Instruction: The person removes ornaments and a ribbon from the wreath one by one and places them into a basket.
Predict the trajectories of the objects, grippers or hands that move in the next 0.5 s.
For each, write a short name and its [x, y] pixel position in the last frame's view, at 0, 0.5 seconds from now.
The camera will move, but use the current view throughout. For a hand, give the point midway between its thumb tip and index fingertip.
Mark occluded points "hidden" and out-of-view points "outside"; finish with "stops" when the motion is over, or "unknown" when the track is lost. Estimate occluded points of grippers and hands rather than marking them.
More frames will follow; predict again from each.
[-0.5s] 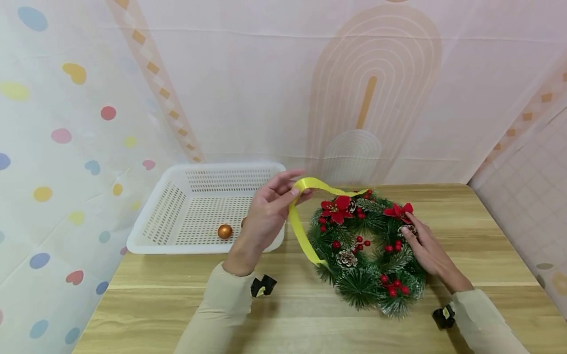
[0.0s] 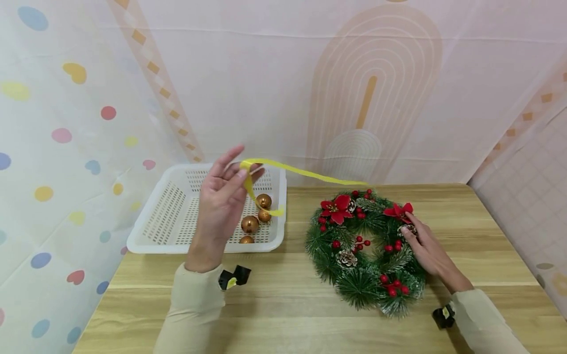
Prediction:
yellow ribbon: [252, 161] [196, 142]
left hand: [233, 159] [166, 147]

